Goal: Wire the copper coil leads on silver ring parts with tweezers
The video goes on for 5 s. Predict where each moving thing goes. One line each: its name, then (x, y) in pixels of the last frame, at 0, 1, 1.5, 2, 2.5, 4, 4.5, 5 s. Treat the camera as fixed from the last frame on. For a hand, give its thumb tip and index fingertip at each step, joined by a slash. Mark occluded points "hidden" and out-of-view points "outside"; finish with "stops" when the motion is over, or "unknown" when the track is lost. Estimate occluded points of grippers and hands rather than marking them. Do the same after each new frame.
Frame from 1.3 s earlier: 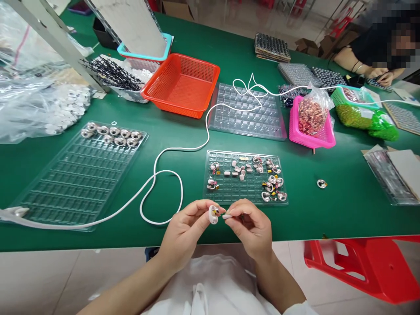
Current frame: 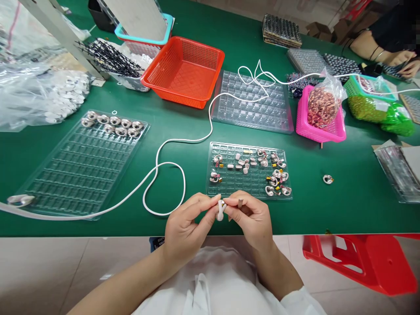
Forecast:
silver ring part with leads: (221, 210) (225, 210) (223, 218) (221, 219) (220, 227) (219, 218) (217, 208) (223, 223)
metal tweezers: (240, 205) (239, 200) (237, 207) (237, 212) (227, 224) (232, 215) (233, 230) (230, 231)
left hand: (216, 208)/(227, 199) (216, 213)/(232, 199) (216, 217)/(228, 212) (216, 215)/(227, 216) (223, 222)/(217, 206) (222, 225)/(225, 212) (216, 206)/(215, 210) (227, 221)/(226, 223)
right hand: (225, 208)/(224, 206) (227, 207)/(224, 204) (221, 214)/(220, 217) (222, 217)/(220, 213) (222, 225)/(212, 219) (214, 217)/(216, 219) (219, 213)/(216, 199) (219, 227)/(211, 214)

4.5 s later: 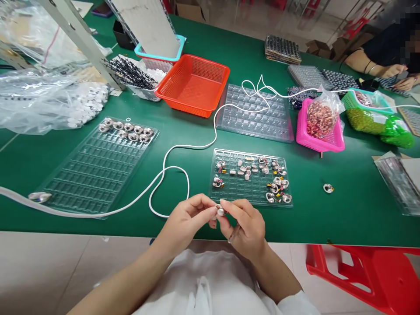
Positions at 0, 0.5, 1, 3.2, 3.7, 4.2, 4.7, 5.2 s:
silver ring part with leads: (220, 211) (225, 225) (222, 227) (105, 130) (111, 131) stops
metal tweezers: (234, 233) (232, 233) (225, 252) hidden hidden hidden hidden hidden
left hand: (219, 209)/(218, 213) (229, 223)/(228, 226) (227, 239)/(236, 213) (107, 131)/(108, 128) (88, 134)/(102, 134) (188, 244)/(191, 251) (216, 213)/(221, 215) (217, 212)/(221, 213)
right hand: (221, 216)/(219, 202) (221, 229)/(214, 217) (221, 235)/(219, 231) unknown

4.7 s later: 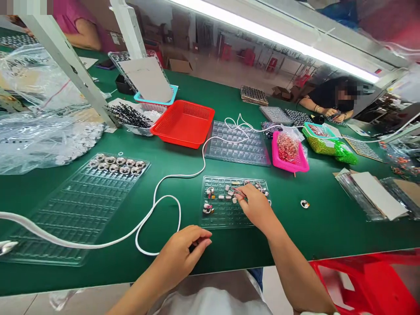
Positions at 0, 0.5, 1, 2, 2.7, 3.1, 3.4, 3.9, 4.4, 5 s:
silver ring part with leads: (209, 192) (210, 191) (213, 197) (213, 240) (209, 228) (209, 229) (209, 228) (207, 223) (205, 229) (211, 230)
metal tweezers: hidden hidden hidden (233, 239) (236, 238) (230, 234) (232, 226) (239, 236) (235, 228) (229, 225)
left hand: (206, 240)/(212, 242) (208, 239)/(212, 241) (203, 233)/(207, 221) (214, 238)/(215, 237) (214, 229)/(214, 223) (208, 228)/(213, 222) (210, 226)/(214, 223) (212, 221)/(212, 218) (208, 225)/(215, 222) (207, 229)/(212, 220)
right hand: (238, 196)/(234, 195) (217, 194)/(212, 191) (216, 202)/(217, 204) (219, 245)/(218, 245) (215, 243)/(220, 232) (215, 235)/(215, 238) (218, 229)/(218, 231) (224, 236)/(220, 231) (220, 230)/(218, 221) (214, 235)/(218, 237)

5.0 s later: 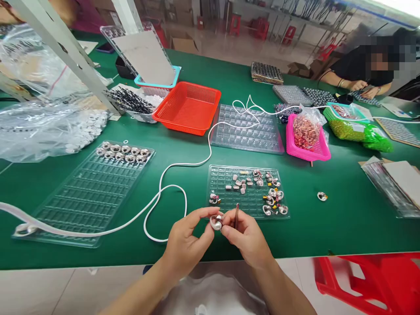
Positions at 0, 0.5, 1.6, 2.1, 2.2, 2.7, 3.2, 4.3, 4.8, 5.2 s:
metal tweezers: (236, 218) (237, 225) (237, 230) (233, 232) (231, 231) (231, 221) (232, 230) (230, 223) (231, 221) (229, 223)
left hand: (212, 221)/(218, 212) (216, 218)/(217, 213) (216, 217)/(220, 214) (215, 221)/(228, 214) (215, 222)/(229, 212) (216, 219)/(218, 212) (218, 220)/(218, 215) (218, 223)/(219, 217) (219, 225)/(219, 218) (217, 230)/(218, 222)
right hand: (220, 227)/(224, 230) (223, 224)/(223, 225) (227, 224)/(225, 225) (223, 227)/(221, 229) (222, 227)/(222, 229) (220, 225)/(222, 228) (222, 227)/(221, 230) (218, 229)/(215, 228) (218, 227)/(216, 226) (219, 232)/(216, 230)

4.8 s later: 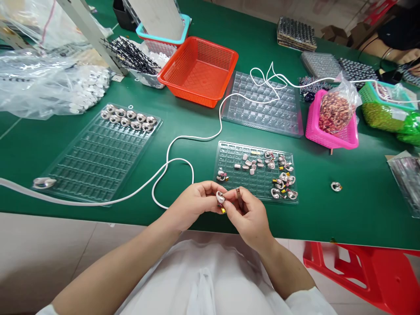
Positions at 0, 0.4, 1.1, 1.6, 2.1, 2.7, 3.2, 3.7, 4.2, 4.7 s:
metal tweezers: (240, 199) (236, 201) (232, 203) (235, 193) (233, 194) (233, 195) (233, 192) (233, 195) (232, 214) (224, 222)
left hand: (227, 201)/(227, 195) (224, 206)/(226, 199) (225, 209)/(224, 199) (223, 201)/(228, 198) (216, 201)/(220, 200) (214, 201)/(218, 201) (214, 203)/(218, 200) (214, 202)/(216, 199) (216, 203)/(216, 200) (216, 205)/(218, 197)
right hand: (225, 203)/(224, 203) (226, 208)/(223, 206) (229, 207)/(225, 209) (225, 200)/(229, 205) (221, 200)/(223, 205) (220, 201)/(220, 205) (220, 198)/(220, 204) (220, 199)/(218, 202) (225, 210)/(215, 208) (226, 213)/(214, 209)

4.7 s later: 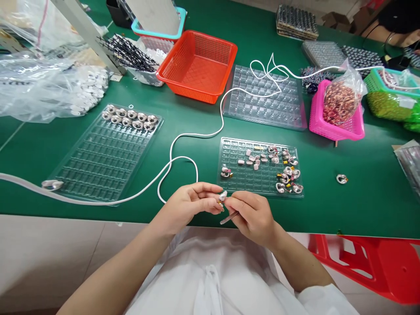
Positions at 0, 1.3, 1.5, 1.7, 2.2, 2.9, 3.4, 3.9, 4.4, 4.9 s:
metal tweezers: (231, 217) (260, 213) (277, 214) (279, 214) (263, 213) (260, 210) (259, 218) (261, 200) (266, 193) (245, 192)
left hand: (222, 200)/(223, 193) (226, 192)/(224, 191) (225, 190)/(224, 187) (225, 190)/(227, 185) (223, 194)/(225, 188) (221, 192)/(224, 187) (221, 192)/(224, 188) (222, 191)/(227, 189) (225, 189)/(227, 192) (228, 195)/(233, 192)
right hand: (232, 208)/(220, 205) (253, 210)/(241, 205) (258, 210)/(249, 203) (262, 211)/(262, 203) (244, 211)/(245, 202) (241, 208)/(242, 201) (241, 213)/(237, 208) (245, 201)/(244, 197) (251, 194)/(240, 192) (226, 203)/(231, 199)

